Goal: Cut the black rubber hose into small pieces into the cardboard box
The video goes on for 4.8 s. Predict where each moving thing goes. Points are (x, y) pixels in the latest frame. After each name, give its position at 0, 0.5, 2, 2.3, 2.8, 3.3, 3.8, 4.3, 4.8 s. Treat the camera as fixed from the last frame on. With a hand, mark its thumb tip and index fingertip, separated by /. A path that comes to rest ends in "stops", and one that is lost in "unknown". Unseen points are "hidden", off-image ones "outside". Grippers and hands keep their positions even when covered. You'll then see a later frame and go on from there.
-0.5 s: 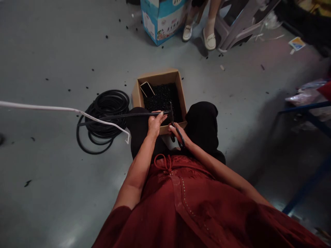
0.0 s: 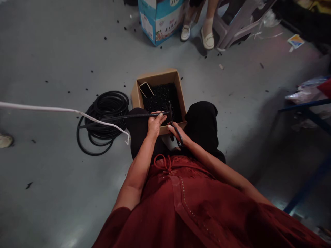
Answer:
left hand: (164, 112)/(159, 113) (164, 113)/(159, 113) (156, 111)/(155, 111) stops

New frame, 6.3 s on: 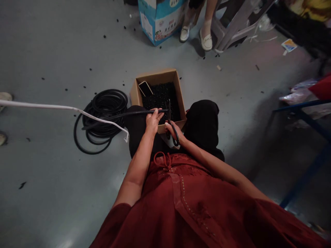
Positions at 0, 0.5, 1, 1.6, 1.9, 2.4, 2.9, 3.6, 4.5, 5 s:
right hand: (165, 123)/(164, 122) (166, 122)/(166, 125) (165, 122)/(167, 126) (167, 128)/(168, 131) (167, 128)/(166, 130) (167, 125)/(166, 125) unknown

